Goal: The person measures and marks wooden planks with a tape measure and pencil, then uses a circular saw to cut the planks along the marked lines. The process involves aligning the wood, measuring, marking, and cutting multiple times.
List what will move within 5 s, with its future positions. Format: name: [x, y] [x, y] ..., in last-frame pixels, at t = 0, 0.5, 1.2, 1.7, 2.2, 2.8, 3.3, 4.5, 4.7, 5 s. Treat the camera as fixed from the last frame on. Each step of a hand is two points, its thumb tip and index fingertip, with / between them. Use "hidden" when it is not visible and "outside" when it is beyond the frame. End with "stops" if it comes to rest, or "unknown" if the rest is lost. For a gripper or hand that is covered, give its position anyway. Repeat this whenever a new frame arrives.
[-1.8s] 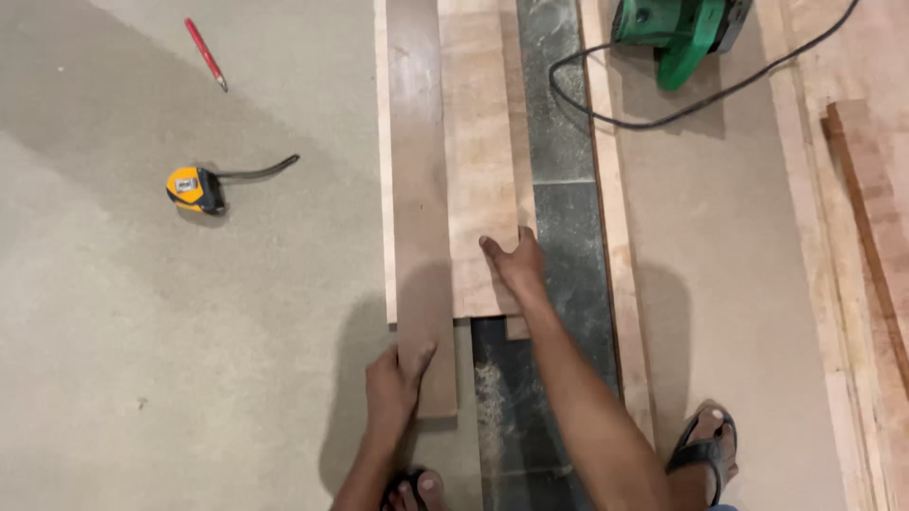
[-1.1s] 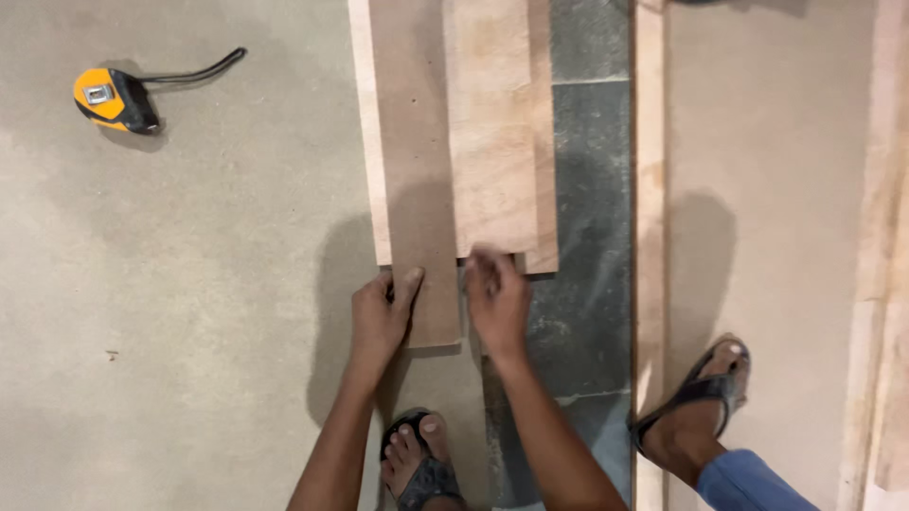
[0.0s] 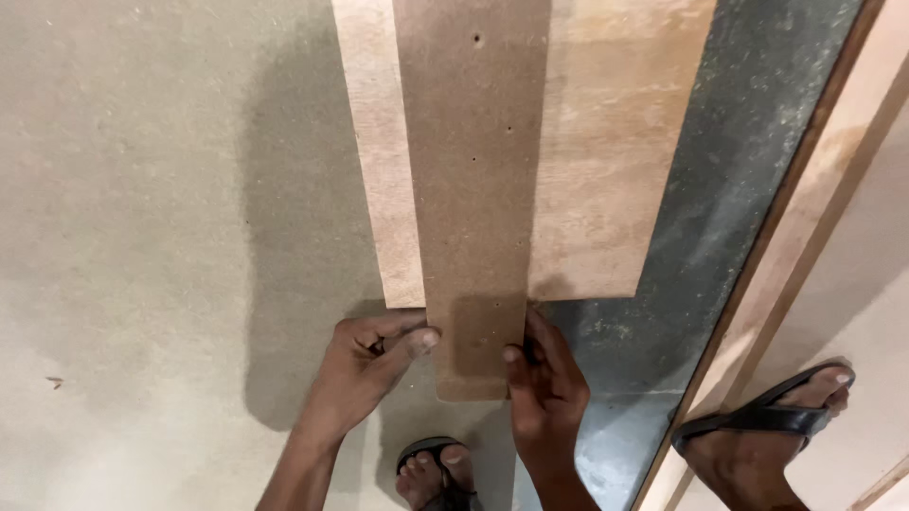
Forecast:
long brown MDF guide strip: [473, 142] [472, 125] [468, 14] outside hidden outside outside outside outside outside
left hand: [433, 333]/[442, 323] [420, 336]/[426, 323] [480, 59]/outside unknown
right hand: [514, 348]/[526, 307] [511, 346]/[526, 305] [496, 363]/[500, 372] outside unknown

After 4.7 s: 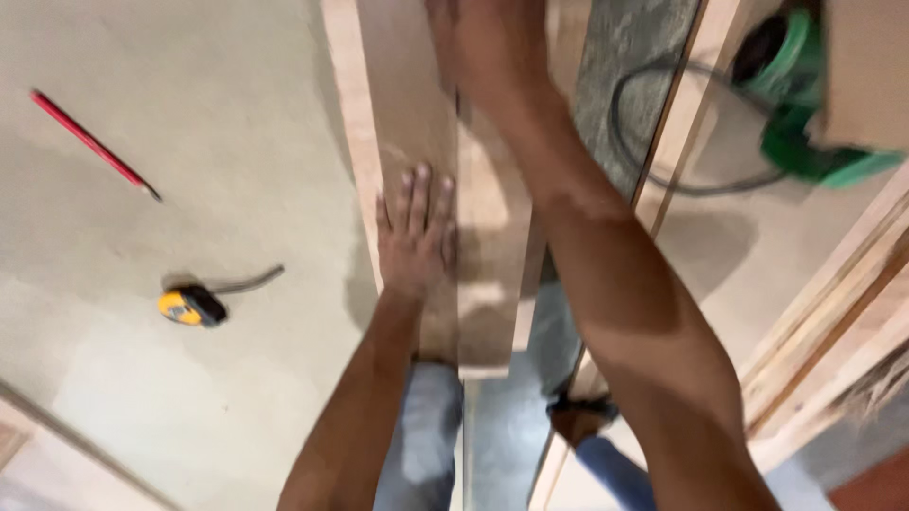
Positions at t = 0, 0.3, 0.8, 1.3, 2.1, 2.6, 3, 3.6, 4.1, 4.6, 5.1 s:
long brown MDF guide strip: [409, 99] [405, 138] [420, 162] [404, 133] [419, 224] [414, 224] [406, 180] [414, 160] [412, 161] [402, 154] [404, 141]
green circular saw: [824, 99] [824, 99] [827, 148] [903, 98] [552, 473] [540, 485] [540, 465] [538, 454] [543, 444] [543, 423] [544, 391]
left hand: [450, 223]/[445, 182] [446, 223]/[442, 180] [452, 235]/[448, 192] [442, 220]/[434, 174] [452, 307]/[457, 271] [450, 312]/[453, 276] [450, 311]/[451, 273] [450, 308]/[454, 272] [450, 302]/[453, 266] [448, 300]/[449, 262] [446, 295]/[449, 258]
right hand: [453, 3]/outside [747, 188]/[727, 166] [866, 143]/[832, 129] outside [541, 488]/[547, 473] [522, 490]/[524, 487] [523, 470]/[525, 468] [523, 457]/[527, 449] [526, 439]/[529, 436] [526, 415]/[532, 411] [524, 385]/[525, 380]

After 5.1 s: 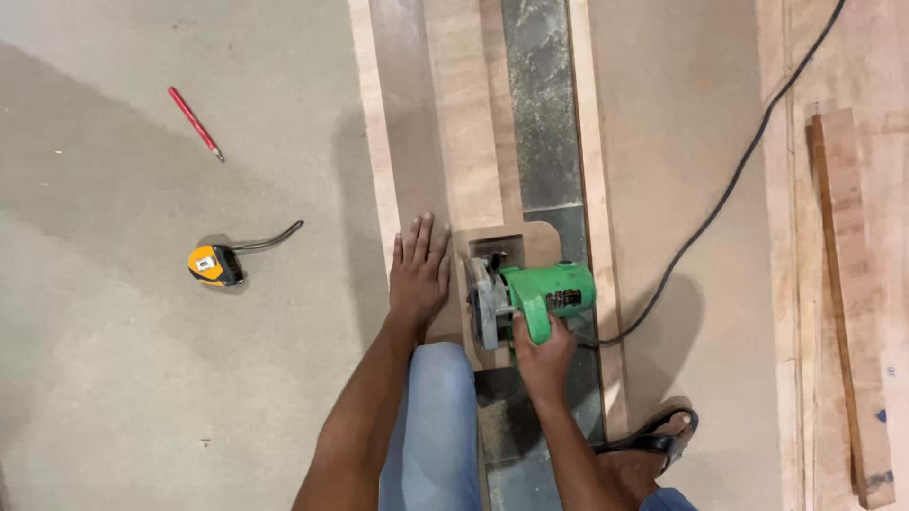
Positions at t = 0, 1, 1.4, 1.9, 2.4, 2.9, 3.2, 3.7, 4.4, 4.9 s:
long brown MDF guide strip: [411, 135] [409, 128] [412, 125] [407, 122] [399, 122] [400, 110] [397, 103] [394, 94] stops
green circular saw: [527, 294] [519, 250] [518, 232] [516, 224] [511, 243] [512, 215] [510, 195] [506, 149] [503, 111] [498, 86]
left hand: [446, 259]/[446, 226] [444, 255]/[445, 221] [444, 254]/[444, 219] [443, 250]/[443, 216] [425, 197]/[423, 159] [429, 186]/[426, 147] [430, 184]/[426, 146] [428, 178]/[424, 140] stops
right hand: [516, 316]/[518, 322] [508, 261]/[509, 273] [506, 239]/[511, 251] [504, 237]/[507, 242] [500, 257]/[502, 265] [500, 231]/[501, 244] [500, 208]/[501, 223] [492, 159]/[494, 178] [489, 116]/[488, 134] [485, 85]/[483, 89]

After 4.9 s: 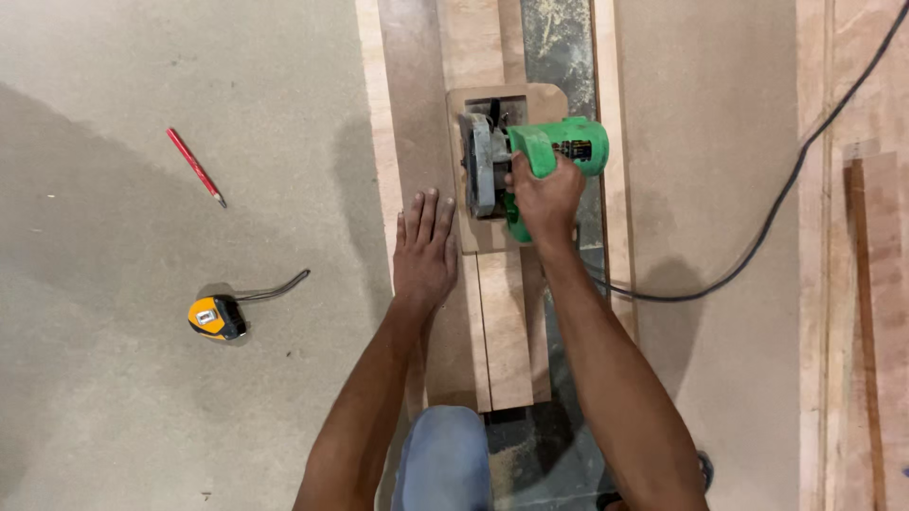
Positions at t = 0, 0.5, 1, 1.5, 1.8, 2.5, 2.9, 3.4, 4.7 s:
long brown MDF guide strip: [418, 156] [415, 183] [410, 139] [411, 139] [406, 123] [404, 118] [399, 113] [393, 113] [396, 106]
green circular saw: [528, 153] [528, 242] [529, 216] [528, 170] [526, 137] [516, 66] [512, 76] [509, 73] outside
left hand: [450, 238]/[448, 197] [440, 194]/[436, 153] [440, 195]/[434, 151] [439, 191]/[433, 151] [436, 184]/[432, 142] [434, 189]/[428, 144] [423, 138]/[418, 90] [415, 92]/[414, 40] [418, 92]/[417, 38]
right hand: [515, 153]/[513, 156] [519, 264]/[517, 267] [516, 238]/[518, 252] [515, 187]/[519, 200] [510, 148]/[512, 163] [502, 77]/[502, 91] [497, 84]/[496, 88] [494, 95]/[490, 107] [497, 1]/[494, 2]

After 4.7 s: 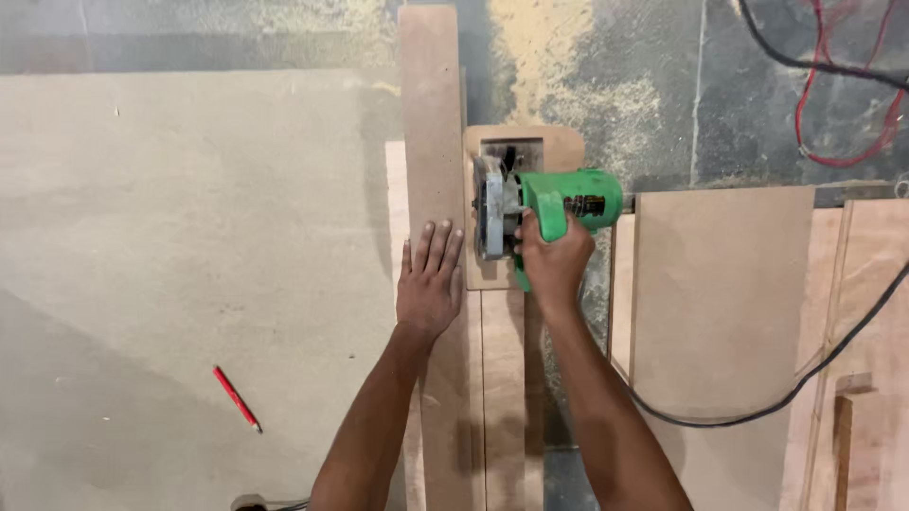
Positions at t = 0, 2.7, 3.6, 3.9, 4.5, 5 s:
long brown MDF guide strip: [438, 284] hidden [435, 294] [430, 295] [430, 295] [426, 301]
green circular saw: [541, 200] [574, 347] [550, 256] [541, 245] [541, 222] [540, 214]
right hand: [529, 216]/[526, 215] [555, 354]/[561, 345] [535, 269]/[534, 284] [529, 256]/[527, 268] [525, 232]/[529, 248] [524, 219]/[525, 227]

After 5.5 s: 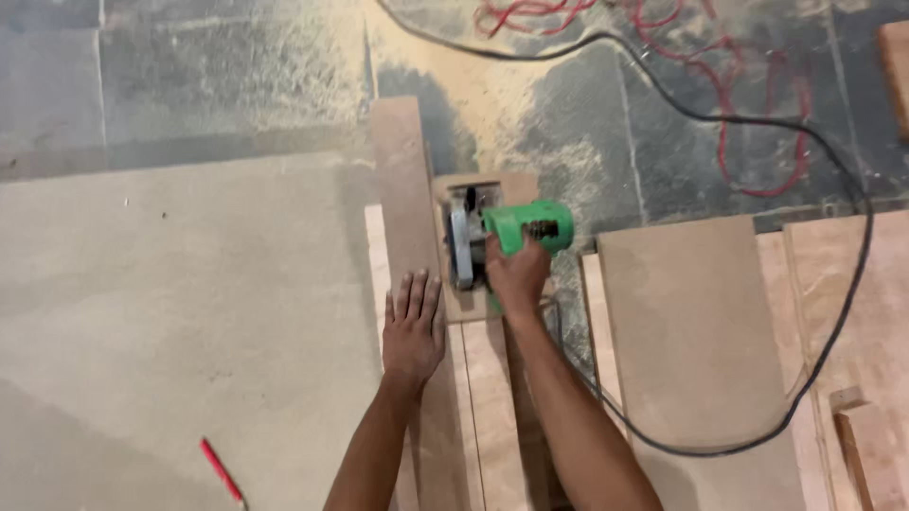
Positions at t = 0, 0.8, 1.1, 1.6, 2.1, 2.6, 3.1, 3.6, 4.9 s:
green circular saw: [504, 231] [499, 225] [501, 220] [499, 235] [500, 231] [496, 219] [496, 222] [551, 249] [703, 317]
left hand: [440, 316]/[435, 279] [439, 318]/[432, 281] [439, 320]/[434, 285] [428, 274]/[424, 239] [431, 271]/[425, 235] [429, 269]/[422, 233] [429, 274]/[423, 237] [433, 274]/[425, 236] [441, 268]/[433, 231]
right hand: [494, 237]/[500, 241] [488, 225]/[490, 236] [488, 225]/[490, 237] [486, 249]/[492, 254] [489, 237]/[494, 249] [488, 229]/[490, 238] [492, 229]/[490, 231] [578, 255]/[572, 258] [442, 419]/[487, 384]

